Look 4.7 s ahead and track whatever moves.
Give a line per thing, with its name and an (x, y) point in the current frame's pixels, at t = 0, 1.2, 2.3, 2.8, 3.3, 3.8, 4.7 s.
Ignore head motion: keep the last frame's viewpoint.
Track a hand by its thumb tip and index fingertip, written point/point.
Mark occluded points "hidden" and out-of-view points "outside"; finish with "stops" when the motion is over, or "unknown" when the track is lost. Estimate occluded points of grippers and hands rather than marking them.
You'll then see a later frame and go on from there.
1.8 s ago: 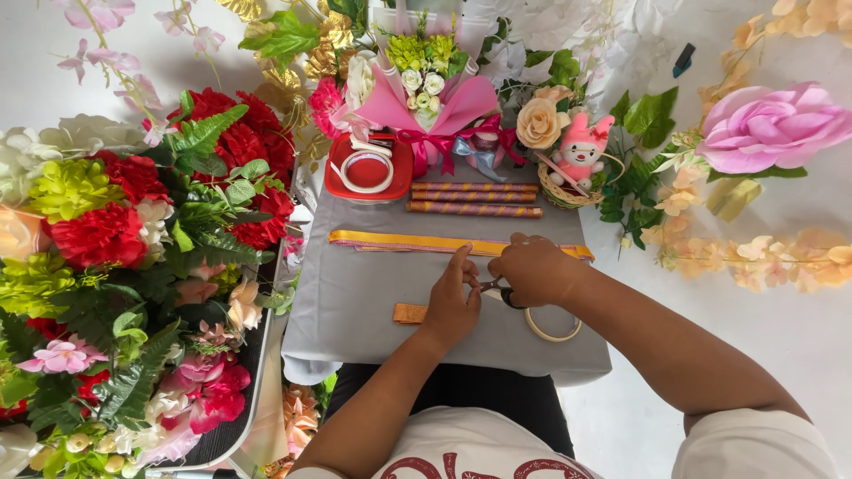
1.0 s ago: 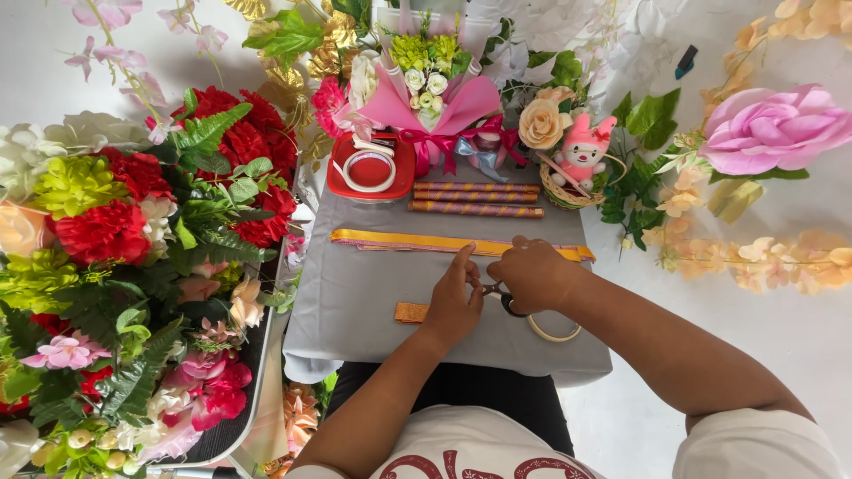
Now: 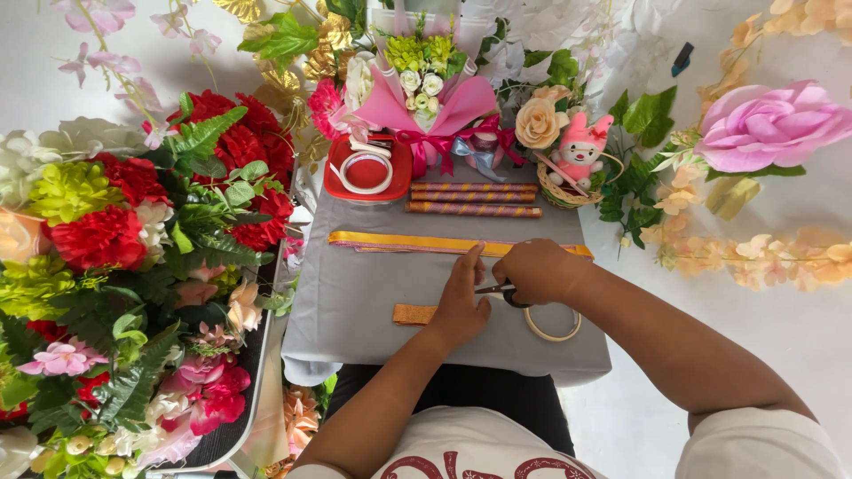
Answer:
black-handled scissors: (503, 290) (501, 293) (545, 304) (554, 291) stops
left hand: (483, 300)/(481, 246) (482, 293)/(481, 244) (354, 238)/(353, 208) (345, 237)/(348, 212) (341, 235)/(341, 217) (339, 234)/(342, 220) (343, 232)/(352, 218)
right hand: (516, 299)/(505, 284) (520, 295)/(505, 282) (553, 320)/(547, 297) (381, 225)/(373, 211) (363, 215)/(357, 216) (354, 192)/(354, 190) (349, 210)/(338, 211)

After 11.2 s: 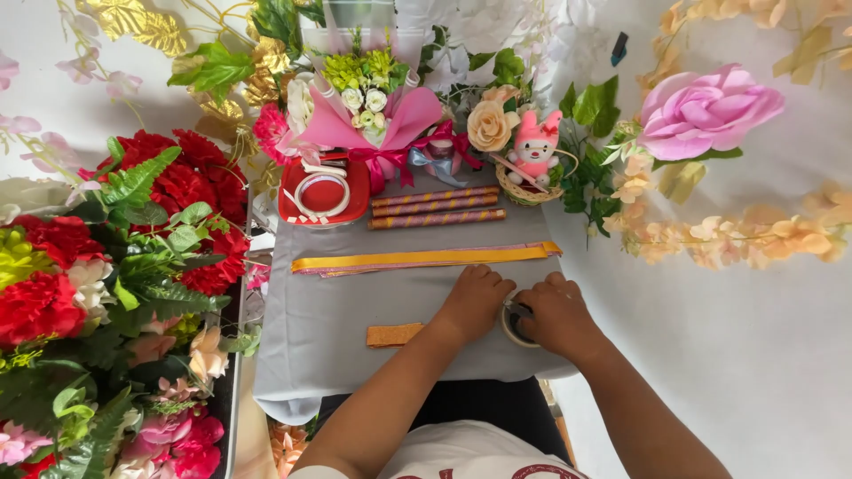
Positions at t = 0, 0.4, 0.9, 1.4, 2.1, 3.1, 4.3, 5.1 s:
black-handled scissors: (520, 310) (527, 315) (532, 347) (538, 352) (540, 336) (488, 297) (516, 338) (480, 314)
cream-colored tape roll: (524, 319) (527, 319) (527, 321) (527, 320) (517, 316) (506, 319) (523, 322) (523, 322)
left hand: (496, 298)/(510, 289) (499, 297)/(508, 294) (506, 322)/(512, 314) (505, 309)/(512, 308) (487, 299)/(484, 291) (464, 303)/(462, 308) (454, 312)/(456, 317) (460, 312)/(461, 310)
right hand: (524, 321)/(519, 308) (532, 327)/(525, 307) (529, 361)/(525, 328) (526, 369)/(529, 352) (533, 355)/(526, 322) (472, 303)/(479, 286) (527, 355)/(509, 325) (500, 310)/(502, 308)

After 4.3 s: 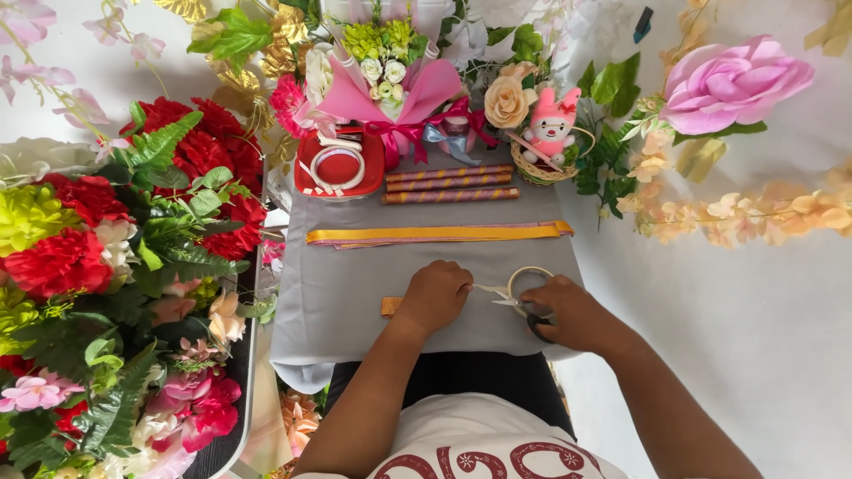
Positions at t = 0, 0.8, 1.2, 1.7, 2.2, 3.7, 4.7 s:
black-handled scissors: (527, 310) (486, 288) (495, 287) (510, 284) (494, 279) (503, 279) (513, 279)
left hand: (465, 286)/(466, 292) (470, 287)/(472, 285) (481, 292)/(480, 269) (477, 287)/(486, 263) (479, 281)/(491, 252) (466, 272)/(452, 230) (485, 282)/(481, 232)
right hand: (536, 330)/(519, 300) (511, 286)/(512, 284) (519, 284)/(515, 279) (530, 298)/(515, 280) (519, 284)/(507, 274) (523, 287)/(516, 278) (534, 288)/(516, 278)

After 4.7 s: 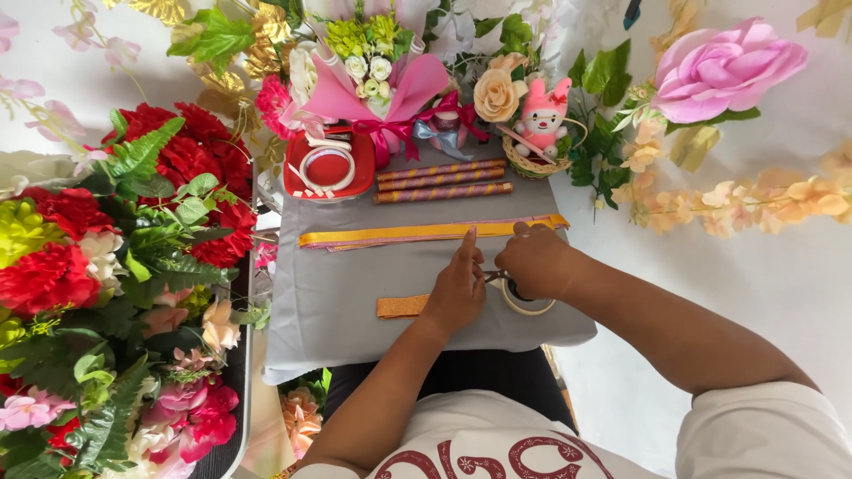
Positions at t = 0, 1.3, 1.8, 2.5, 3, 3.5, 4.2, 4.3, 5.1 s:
black-handled scissors: (501, 277) (523, 277) (507, 274) (516, 277) (494, 266) stops
left hand: (478, 278)/(471, 228) (482, 277)/(491, 227) (481, 270)/(482, 225) (403, 249)/(372, 200) (314, 227)/(328, 204) (324, 233)/(336, 209) (314, 231)/(329, 208) (314, 230)/(329, 208) (327, 229)/(336, 208)
right hand: (527, 283)/(509, 273) (514, 294)/(514, 284) (523, 283)/(504, 268) (534, 298)/(528, 270) (484, 246)/(480, 237) (355, 218)/(349, 212) (353, 190)/(354, 188) (351, 190)/(351, 186) (332, 203)/(330, 199)

